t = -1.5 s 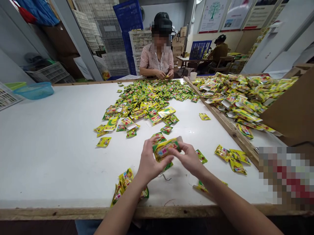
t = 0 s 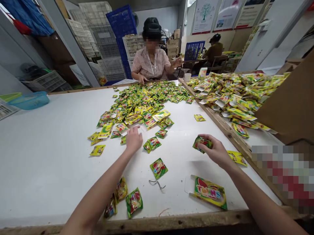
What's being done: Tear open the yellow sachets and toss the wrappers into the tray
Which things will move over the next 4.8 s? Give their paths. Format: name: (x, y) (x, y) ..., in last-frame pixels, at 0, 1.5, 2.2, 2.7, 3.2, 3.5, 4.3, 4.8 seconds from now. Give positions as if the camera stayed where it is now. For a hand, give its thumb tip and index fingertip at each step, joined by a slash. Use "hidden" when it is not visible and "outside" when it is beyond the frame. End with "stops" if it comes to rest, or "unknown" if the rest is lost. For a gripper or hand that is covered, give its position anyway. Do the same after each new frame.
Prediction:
yellow-green snack carton: (210, 192) (193, 173) (158, 156) (153, 157) (153, 157) (147, 151) hidden hidden
green sachet: (202, 144) (217, 196) (158, 148) (139, 149) hidden hidden hidden hidden
left hand: (141, 134)/(140, 129) (185, 175)/(192, 162) (156, 162)/(153, 149) (155, 161)/(149, 149) (155, 162)/(149, 149) (143, 150)/(143, 146) (159, 169)/(160, 155) (108, 127)/(100, 124)
right hand: (197, 144)/(197, 139) (211, 188)/(202, 182) (170, 147)/(167, 138) (155, 148)/(159, 141) (146, 162)/(149, 159) (147, 150)/(147, 151) unknown

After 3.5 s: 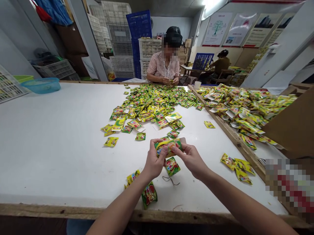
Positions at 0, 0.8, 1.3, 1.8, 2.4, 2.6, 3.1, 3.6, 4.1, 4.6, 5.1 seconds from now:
yellow-green snack carton: (162, 123) (162, 123) (162, 123) (161, 142) (166, 163) (166, 163) (166, 163) (166, 163) (166, 163) (170, 163) (164, 151)
yellow-green snack carton: (134, 124) (134, 124) (134, 124) (151, 134) (143, 139) stops
yellow-green snack carton: (119, 124) (119, 124) (120, 122) (140, 130) (122, 138) stops
yellow-green snack carton: (173, 117) (173, 117) (173, 116) (168, 130) (194, 146) stops
yellow sachet: (111, 142) (111, 142) (111, 142) (111, 142) (111, 142) (111, 142) (121, 142) (154, 148) (174, 147) (194, 140) (196, 141)
green sachet: hidden hidden hidden hidden hidden hidden (174, 145) (172, 142) (176, 151) (192, 147) (195, 145)
green sachet: hidden hidden hidden (143, 141) (145, 152) stops
green sachet: (141, 136) (141, 136) (141, 136) (145, 146) (148, 162) stops
left hand: (167, 145)/(163, 142) (178, 164)/(178, 153) (122, 120)/(113, 117) (148, 134)/(144, 125) (135, 136)/(136, 137) (137, 146)/(138, 149) (119, 146)/(120, 145) (156, 150)/(151, 149) (170, 150)/(166, 154) (165, 173)/(175, 162) (165, 159)/(161, 148)

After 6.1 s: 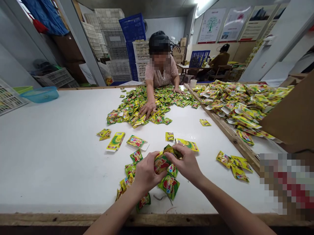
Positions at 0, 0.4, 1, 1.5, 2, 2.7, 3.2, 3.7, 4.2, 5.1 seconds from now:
yellow-green snack carton: (161, 164) (160, 161) (160, 156) (186, 143) hidden hidden hidden hidden hidden hidden
yellow-green snack carton: (136, 142) (136, 142) (136, 142) (136, 142) (136, 142) (136, 142) (140, 144) (154, 155) (155, 159) (155, 160)
green sachet: (136, 156) (136, 156) (136, 156) (136, 156) (137, 155) (150, 154) (168, 144) (165, 149) (167, 146) hidden
yellow sachet: (170, 136) (170, 136) (170, 136) (170, 136) (168, 136) (151, 151) (169, 142) (166, 147) (168, 144) hidden
left hand: (164, 167)/(160, 154) (164, 164)/(158, 152) (158, 156)/(155, 147) (157, 159)/(154, 147) (138, 155)/(135, 151) (149, 149)/(146, 155) (137, 148)/(142, 140) (158, 160)/(153, 149) (158, 162)/(153, 150) (159, 164)/(154, 152)
right hand: (165, 153)/(168, 156) (166, 152)/(167, 151) (162, 155)/(159, 155) (186, 137)/(187, 134) (170, 140)/(166, 135) (153, 151)/(149, 152) (167, 143)/(168, 144) (165, 152)/(165, 153) (167, 148)/(167, 149) (160, 153)/(159, 155)

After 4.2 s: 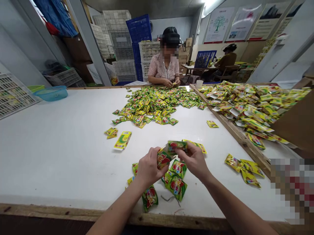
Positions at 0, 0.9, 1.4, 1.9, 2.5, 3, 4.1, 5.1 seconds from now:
yellow-green snack carton: (163, 159) (164, 160) (164, 152) (262, 84) hidden hidden hidden hidden
yellow-green snack carton: (123, 140) (123, 140) (123, 140) (123, 140) (123, 140) (123, 140) (123, 140) (139, 138)
yellow sachet: (136, 184) (136, 184) (136, 184) (136, 184) (139, 187) (147, 158) (157, 160) (177, 148)
green sachet: (166, 176) (166, 176) (166, 176) (166, 176) (167, 173) (168, 155) (161, 155) (178, 144)
left hand: (165, 162)/(161, 150) (167, 164)/(162, 152) (163, 153)/(161, 149) (132, 151)/(131, 152) (138, 187)/(141, 172) (149, 152)/(147, 153) (153, 152)/(149, 156) (137, 137)/(137, 135)
right hand: (176, 148)/(175, 150) (169, 153)/(167, 156) (168, 151)/(176, 139) (207, 123)/(205, 124) (168, 180)/(159, 171) (162, 158)/(167, 155) (163, 151)/(159, 155) (179, 144)/(177, 144)

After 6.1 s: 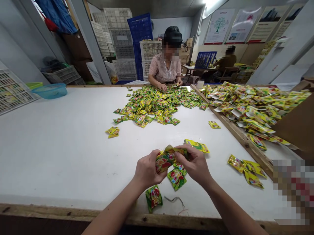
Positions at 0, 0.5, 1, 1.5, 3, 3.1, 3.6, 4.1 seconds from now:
yellow-green snack carton: (163, 163) (166, 164) (165, 156) (167, 155) hidden hidden hidden hidden
left hand: (163, 167)/(160, 154) (166, 169)/(163, 157) (166, 162)/(160, 150) (162, 156)/(160, 152) (154, 142)/(153, 133) (146, 130)/(144, 124) (143, 121)/(141, 113) (131, 100)/(128, 93)
right hand: (175, 153)/(172, 150) (172, 154)/(172, 156) (169, 157)/(168, 154) (170, 155)/(168, 155) (219, 114)/(219, 112) (209, 118)/(209, 117) (194, 124)/(193, 126) (200, 131)/(199, 132)

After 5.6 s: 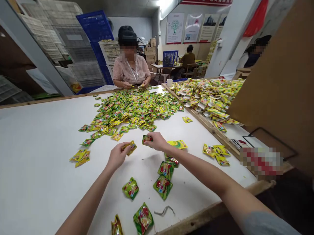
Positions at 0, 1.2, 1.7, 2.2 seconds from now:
yellow-green snack carton: (177, 144) (162, 146) (159, 171) (161, 170)
yellow sachet: (130, 148) (202, 150) (169, 164) hidden
green sachet: (147, 139) (207, 149) (171, 161) hidden
left hand: (133, 146)/(133, 147) (167, 151)/(159, 139) (160, 175)/(157, 161) (167, 178)/(158, 159)
right hand: (146, 144)/(148, 142) (202, 153)/(201, 147) (166, 170)/(169, 170) unknown

